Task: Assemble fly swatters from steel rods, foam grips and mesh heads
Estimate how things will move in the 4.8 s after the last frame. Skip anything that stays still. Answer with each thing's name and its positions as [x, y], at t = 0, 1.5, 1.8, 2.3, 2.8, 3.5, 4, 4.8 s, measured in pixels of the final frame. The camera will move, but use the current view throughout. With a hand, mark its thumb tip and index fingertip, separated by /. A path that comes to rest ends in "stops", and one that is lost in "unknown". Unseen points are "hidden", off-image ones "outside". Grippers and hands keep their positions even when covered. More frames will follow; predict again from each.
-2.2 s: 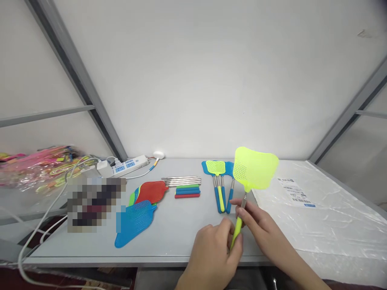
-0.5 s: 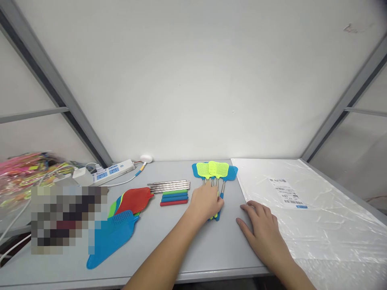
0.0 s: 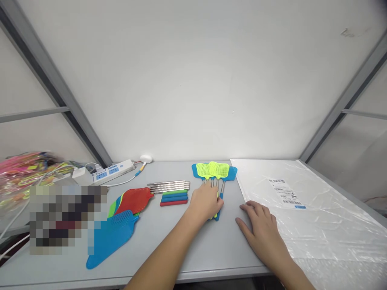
left hand: [219, 197]/[216, 198] [214, 222]/[204, 225] [217, 223]/[205, 223] [219, 224]/[207, 222] [216, 225]/[204, 225] [215, 225]/[203, 224] [216, 228]/[203, 227] [170, 228]/[172, 216]
right hand: [241, 218]/[241, 209] [237, 222]/[235, 209] [237, 222]/[235, 210] [237, 222]/[235, 209] [238, 222]/[235, 209] [238, 222]/[235, 209] [239, 224]/[236, 210] [165, 182]/[166, 184]

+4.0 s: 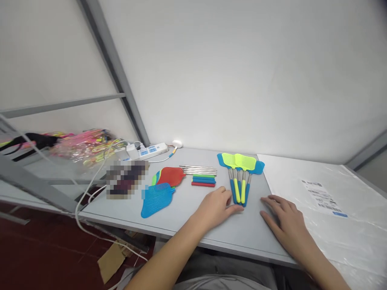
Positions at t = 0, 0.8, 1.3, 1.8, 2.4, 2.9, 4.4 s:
telescopic steel rod: hidden [196, 167] [197, 167] [197, 160] [208, 178] [205, 184] [207, 168]
blue foam grip: [204, 181] [204, 181] [204, 181] [202, 190] [201, 189] [201, 189] [203, 184]
red foam grip: [203, 184] [203, 184] [203, 184] [205, 196] [205, 196] [206, 198] [202, 188]
left hand: [243, 210]/[230, 207] [201, 201]/[202, 192] [202, 199]/[201, 184] [197, 198]/[198, 192] [198, 199]/[198, 199] [199, 201]/[198, 201] [195, 190]/[196, 189]
right hand: [264, 212]/[262, 200] [195, 163]/[195, 166] [193, 167]/[195, 168] [196, 162]/[196, 161] [204, 179]/[207, 181] [205, 190]/[207, 189] [207, 176]/[209, 176]

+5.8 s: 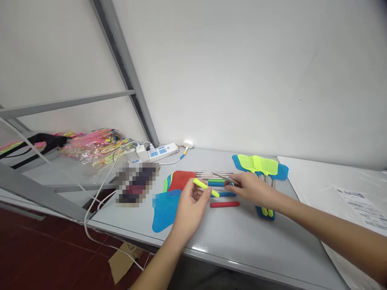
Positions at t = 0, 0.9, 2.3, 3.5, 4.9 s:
telescopic steel rod: [231, 180] [256, 213] [265, 185] [235, 203] [249, 211]
blue foam grip: [225, 194] [249, 211] [217, 220] [222, 220] [237, 238]
red foam grip: [225, 205] [230, 217] [219, 190] stops
neon yellow foam grip: [206, 188] [219, 199] [217, 197] stops
left hand: [210, 187]/[208, 186] [235, 224]/[230, 211] [219, 221]/[225, 224] [230, 219]/[233, 225] [244, 224]/[253, 247]
right hand: [227, 187]/[233, 192] [261, 216]/[261, 216] [248, 175]/[247, 196] [226, 189]/[215, 186] [248, 160]/[249, 189]

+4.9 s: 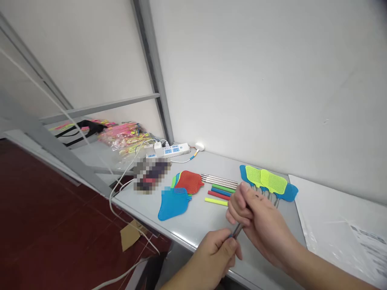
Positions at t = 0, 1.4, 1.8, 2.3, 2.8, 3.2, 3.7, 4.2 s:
telescopic steel rod: [240, 226] [131, 224] [146, 218] [213, 277] outside outside outside outside
blue foam grip: [226, 246] [126, 241] [139, 237] [162, 271] outside outside outside outside
blue mesh swatter head: [174, 203] [170, 213] [176, 224] [277, 259] outside outside outside outside
left hand: [233, 235]/[239, 257] [136, 228]/[141, 240] [146, 225]/[156, 232] outside outside outside outside outside
right hand: [246, 182]/[243, 208] [163, 247]/[167, 214] [185, 233]/[178, 226] [264, 258]/[264, 262] outside outside outside outside

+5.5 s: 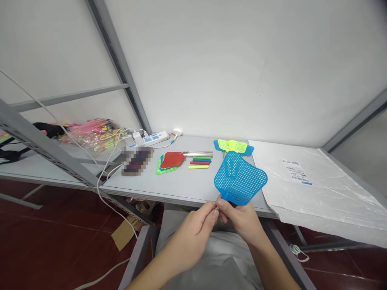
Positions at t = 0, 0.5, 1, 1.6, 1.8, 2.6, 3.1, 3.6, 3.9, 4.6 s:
telescopic steel rod: [213, 209] [235, 201] [234, 197] [248, 186] [236, 182] [235, 188] [220, 195] [229, 185] [209, 183] [198, 184]
blue foam grip: hidden hidden hidden [154, 193] [134, 186] [132, 197] [111, 210] [97, 187] [83, 186] [90, 185]
blue mesh swatter head: [240, 179] [286, 159] [291, 156] [376, 177] [351, 176] [334, 177] [319, 177] [363, 181] [341, 175] [352, 176]
left hand: [218, 212]/[223, 222] [215, 222]/[210, 234] [213, 216]/[208, 225] [181, 192]/[179, 194] [168, 185]/[168, 184] [187, 190]/[202, 186] [195, 187]/[202, 204] [161, 173]/[167, 191] [142, 176]/[160, 189] [175, 172]/[182, 189]
right hand: [218, 200]/[220, 210] [255, 181]/[249, 185] [229, 195]/[222, 206] [299, 176]/[289, 182] [282, 175]/[271, 181] [265, 178]/[256, 183] [226, 190]/[219, 194] [255, 182]/[248, 182] [260, 177]/[253, 179] [283, 175]/[273, 178]

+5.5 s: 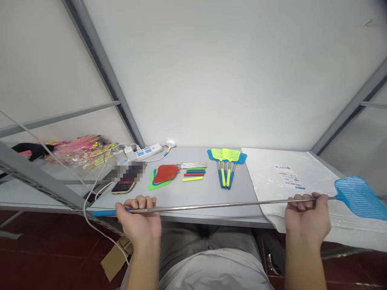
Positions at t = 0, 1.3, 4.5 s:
telescopic steel rod: [233, 205] [213, 201] [225, 161]
blue foam grip: [112, 213] [142, 214] [225, 174]
blue mesh swatter head: [360, 197] [293, 192] [224, 148]
left hand: [123, 201]/[136, 211] [120, 202]/[124, 210] [225, 167]/[223, 171]
right hand: [322, 194]/[314, 197] [282, 187]/[268, 178] [232, 178]/[227, 177]

